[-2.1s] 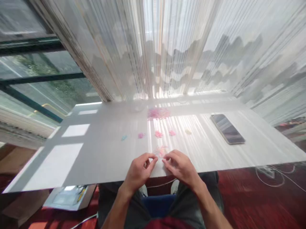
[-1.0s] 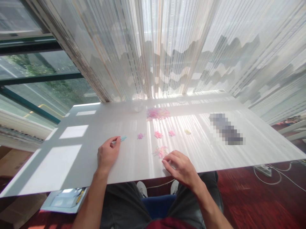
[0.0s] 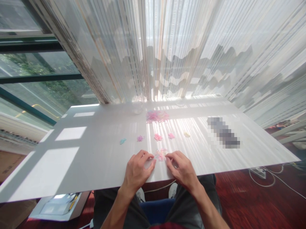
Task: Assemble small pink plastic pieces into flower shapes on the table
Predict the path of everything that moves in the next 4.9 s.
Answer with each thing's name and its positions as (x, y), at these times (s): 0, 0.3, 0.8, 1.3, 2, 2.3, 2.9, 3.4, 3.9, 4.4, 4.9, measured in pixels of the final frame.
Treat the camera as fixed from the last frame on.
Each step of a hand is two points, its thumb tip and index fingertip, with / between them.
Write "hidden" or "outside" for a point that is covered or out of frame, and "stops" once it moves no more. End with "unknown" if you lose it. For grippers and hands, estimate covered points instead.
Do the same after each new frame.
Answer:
left hand: (153, 159)/(153, 159) (153, 158)/(154, 159) (151, 160)/(152, 162) (155, 166)/(158, 167) (158, 165)/(160, 164) stops
right hand: (168, 158)/(166, 160) (168, 159)/(165, 160) (168, 158)/(165, 160) (164, 165)/(161, 163) stops

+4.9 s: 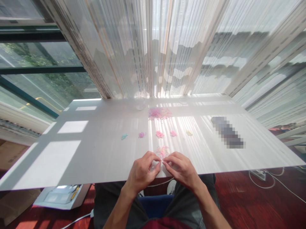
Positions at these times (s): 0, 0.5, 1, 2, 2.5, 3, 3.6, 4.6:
small blue elastic band: (162, 161) (162, 160) (163, 161) (162, 160) (162, 160) (160, 159) (123, 135) (124, 135)
left hand: (158, 163)/(161, 162) (158, 163)/(159, 163) (159, 163)/(160, 163) (159, 163)/(159, 164) (159, 163)/(159, 163) (156, 161)/(158, 162) (120, 135)/(120, 136) (121, 137)/(121, 135)

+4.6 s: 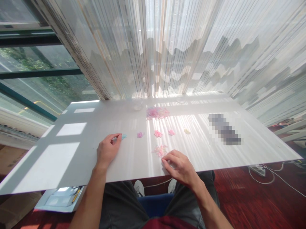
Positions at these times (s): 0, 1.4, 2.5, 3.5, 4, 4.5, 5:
small purple elastic band: hidden hidden (159, 136) (155, 134) (141, 133) stops
left hand: (120, 137)/(120, 136) (149, 149)/(151, 150) (155, 139)/(156, 138) (149, 134)/(152, 134) (139, 133)/(140, 135) stops
right hand: (165, 160)/(163, 164) (166, 149)/(164, 149) (164, 136)/(163, 136) (164, 138)/(162, 137) (163, 141)/(162, 143) (164, 142)/(162, 143) (164, 139)/(162, 141)

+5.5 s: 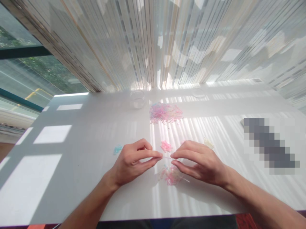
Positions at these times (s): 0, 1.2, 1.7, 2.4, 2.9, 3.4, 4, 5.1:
small light pink elastic band: (169, 157) (189, 145) (187, 147) hidden hidden hidden hidden hidden
small purple elastic band: hidden hidden hidden (169, 158) (140, 143) hidden hidden hidden
small bright pink elastic band: hidden hidden hidden (173, 159) (173, 152) (173, 149) hidden hidden
left hand: (157, 157)/(162, 156) (159, 161)/(162, 163) (160, 161)/(162, 163) (163, 161)/(167, 159) (136, 145)/(137, 144) (134, 137)/(137, 135) (161, 176)/(161, 167) (160, 173)/(165, 166)
right hand: (175, 162)/(171, 159) (194, 145)/(192, 147) (192, 146)/(193, 150) (179, 159)/(176, 161) (180, 154)/(177, 155) (180, 149)/(176, 151) (182, 177)/(178, 174) (179, 179)/(172, 178)

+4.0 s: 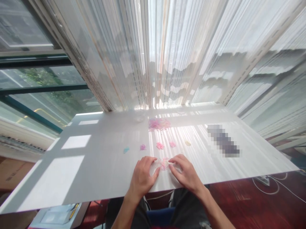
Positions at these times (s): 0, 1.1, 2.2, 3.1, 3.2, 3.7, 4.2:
small bright pink elastic band: hidden hidden (161, 166) (160, 141) (160, 142) hidden hidden
small light pink elastic band: hidden hidden (165, 166) (175, 146) (175, 146) (174, 148) hidden
left hand: (158, 168)/(158, 161) (157, 165)/(160, 161) (157, 167)/(161, 166) (157, 139)/(158, 140) (156, 140)/(157, 141) (156, 161)/(162, 161) (156, 161)/(160, 160)
right hand: (172, 165)/(169, 164) (169, 166)/(165, 166) (168, 167)/(165, 167) (177, 148)/(176, 149) (177, 148)/(176, 149) (178, 151)/(176, 152) (171, 160)/(168, 162)

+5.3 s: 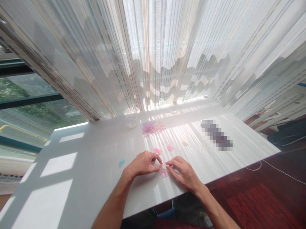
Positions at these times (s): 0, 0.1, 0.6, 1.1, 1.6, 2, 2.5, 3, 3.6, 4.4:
small light pink elastic band: hidden hidden hidden hidden hidden (167, 162) (172, 149) (171, 149) hidden hidden
left hand: (161, 167)/(160, 168) (161, 167)/(160, 167) (163, 168)/(164, 167) (160, 166)/(160, 168) (162, 162)/(162, 163) (164, 162)/(165, 164) (160, 157)/(161, 157) (160, 158)/(161, 158) (159, 164)/(162, 163) (162, 168)/(164, 166)
right hand: (169, 167)/(165, 166) (169, 166)/(166, 167) (170, 166)/(166, 166) (171, 166)/(169, 167) (168, 167)/(167, 164) (170, 165)/(168, 165) (175, 150)/(174, 151) (173, 149)/(173, 150) (170, 165)/(168, 166) (170, 164)/(168, 166)

